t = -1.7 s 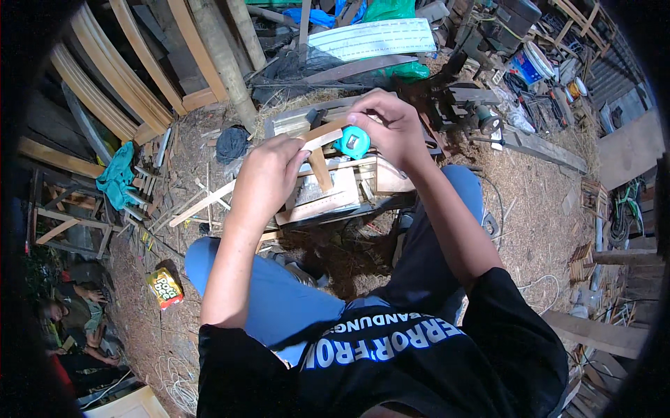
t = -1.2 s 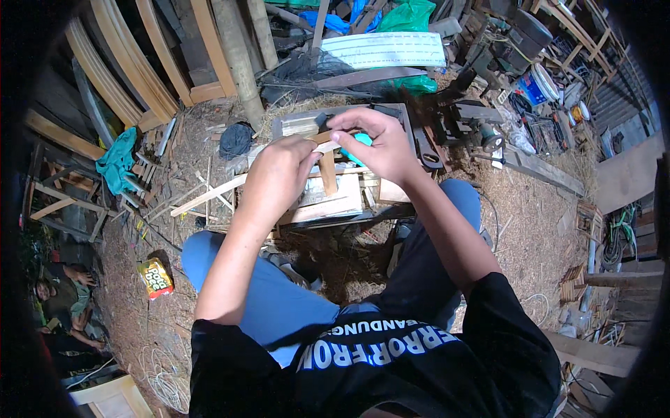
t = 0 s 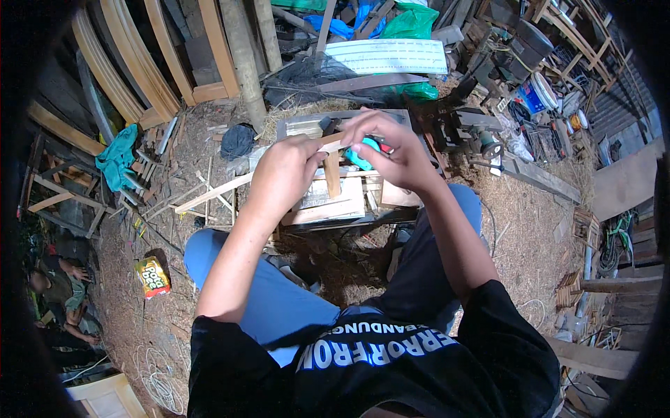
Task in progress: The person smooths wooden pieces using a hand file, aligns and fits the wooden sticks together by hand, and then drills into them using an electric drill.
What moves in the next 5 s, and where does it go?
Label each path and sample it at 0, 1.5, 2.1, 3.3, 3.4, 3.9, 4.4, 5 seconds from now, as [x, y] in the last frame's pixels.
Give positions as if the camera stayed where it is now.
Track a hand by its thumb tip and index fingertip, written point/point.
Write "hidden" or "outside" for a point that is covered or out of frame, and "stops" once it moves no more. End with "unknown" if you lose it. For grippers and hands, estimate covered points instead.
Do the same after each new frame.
right hand: [353, 147]/[355, 142] [343, 142]/[336, 136] [348, 144]/[342, 135] [340, 156]/[345, 148] stops

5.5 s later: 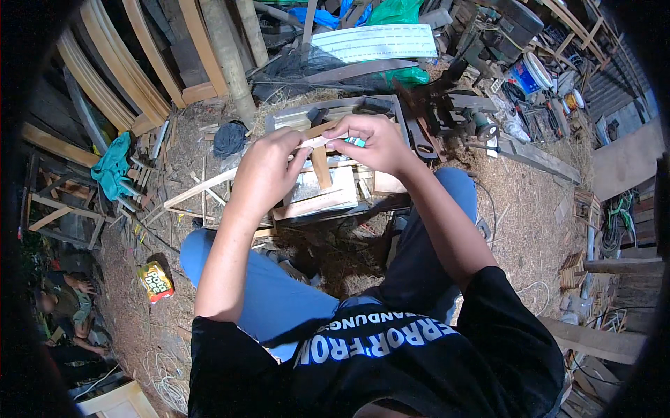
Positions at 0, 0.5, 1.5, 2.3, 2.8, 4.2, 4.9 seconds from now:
wooden-handled hammer: hidden hidden [367, 113] [370, 112] [384, 103] [306, 79] [312, 75]
right hand: [330, 144]/[328, 137] [335, 138]/[330, 131] [383, 148]/[382, 139] [394, 139]/[403, 126] [411, 145]/[401, 150] [323, 146]/[327, 127] [322, 148]/[329, 125]

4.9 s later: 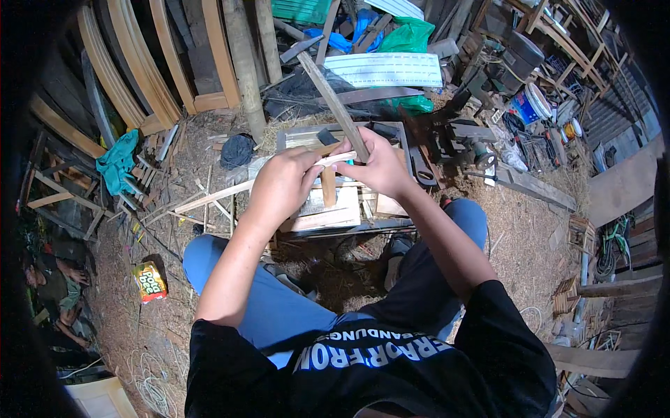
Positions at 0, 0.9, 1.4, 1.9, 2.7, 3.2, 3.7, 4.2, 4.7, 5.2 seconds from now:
wooden-handled hammer: [330, 98] [330, 99] [331, 100] [332, 99] [351, 90] [386, 139] [378, 172] [375, 180] [384, 160] [382, 176]
right hand: [334, 166]/[341, 146] [334, 164]/[343, 147] [335, 164]/[342, 146] [336, 164]/[341, 146] [355, 144]/[357, 136] [434, 183]/[430, 212] [425, 208]/[428, 235] [424, 214]/[427, 237] [427, 210]/[428, 233] [423, 216]/[428, 237]

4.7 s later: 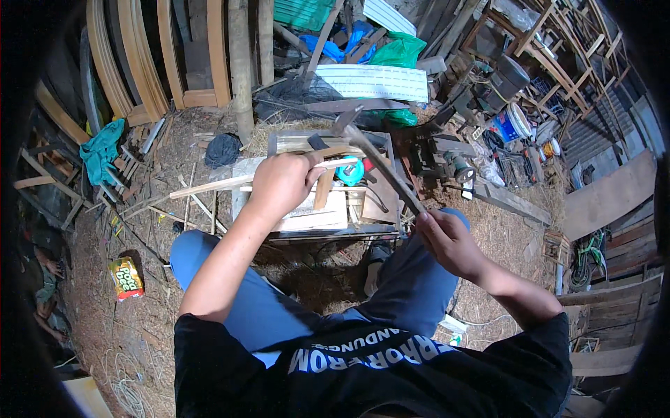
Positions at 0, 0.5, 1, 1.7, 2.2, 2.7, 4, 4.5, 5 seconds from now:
long thin pale wooden strip: [247, 180] [250, 178] [248, 178] [249, 178] [248, 180] [248, 182] [249, 183] [235, 169] [238, 158]
wooden-handled hammer: [380, 165] [377, 179] [374, 184] [379, 175] [371, 180] [388, 155] [379, 159] [363, 146] [348, 128]
left hand: [320, 167]/[312, 161] [321, 168]/[314, 160] [320, 167]/[312, 162] [320, 167]/[313, 162] [319, 167]/[312, 164] [320, 168]/[308, 167] [322, 168]/[314, 164] [307, 160]/[300, 156] [313, 162]/[307, 157]
right hand: [418, 213]/[417, 235] [414, 219]/[417, 239] [413, 218]/[414, 237] [415, 215]/[417, 237] [413, 216]/[417, 237] [418, 211]/[419, 235] [412, 191]/[415, 216] [377, 159]/[383, 157] [337, 163]/[331, 155]

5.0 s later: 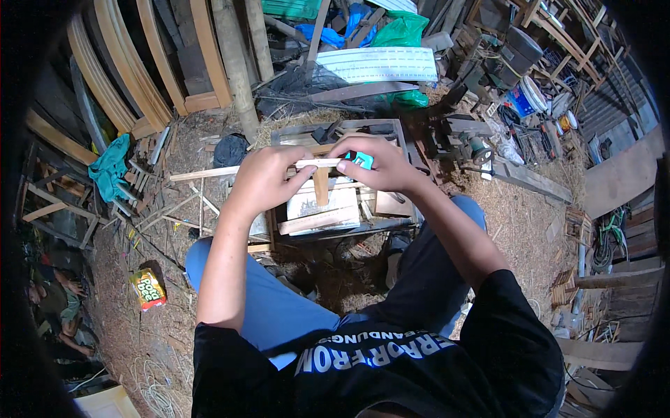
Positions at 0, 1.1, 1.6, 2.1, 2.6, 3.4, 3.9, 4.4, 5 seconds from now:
long thin pale wooden strip: [232, 170] [239, 162] [236, 167] [237, 170] [237, 179] [236, 187] [237, 179] [239, 189] [235, 181]
short tan wooden piece: [321, 187] [320, 187] [319, 189] [319, 190] [319, 192] [321, 194] [319, 195] [322, 196] [331, 164]
left hand: [312, 166]/[307, 160] [310, 165]/[301, 156] [310, 164]/[302, 158] [310, 167]/[303, 160] [314, 171]/[302, 169] [309, 177]/[305, 169] [307, 175]/[306, 166] [311, 181]/[307, 174] [312, 191]/[312, 176]
right hand: [341, 163]/[333, 155] [331, 167]/[330, 157] [330, 167]/[329, 158] [328, 171]/[329, 162] [327, 174]/[331, 167] [331, 177]/[331, 166] [326, 181]/[328, 168] [330, 185]/[330, 173] [343, 180]/[342, 160]

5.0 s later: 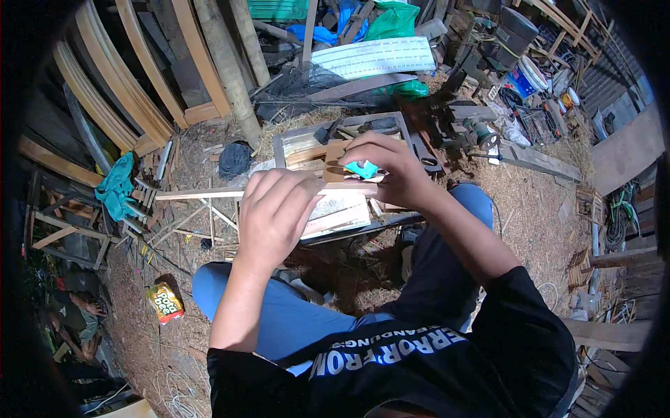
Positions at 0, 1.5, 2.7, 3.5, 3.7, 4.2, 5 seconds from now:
long thin pale wooden strip: [239, 192] [251, 184] [251, 181] [244, 197] [249, 178] [256, 171] [292, 45]
short tan wooden piece: [334, 166] [334, 174] [332, 197] [332, 194] [331, 195] [340, 188] [335, 151]
left hand: [316, 195]/[315, 181] [321, 185]/[316, 173] [314, 182]/[315, 169] [317, 181]/[312, 169] [317, 177]/[313, 167] [323, 166]/[320, 155] [318, 165]/[312, 155]
right hand: [347, 180]/[344, 161] [348, 187]/[345, 173] [342, 184]/[341, 173] [341, 176]/[340, 166] [341, 176]/[338, 166] [345, 165]/[348, 154] [358, 138]/[358, 130]

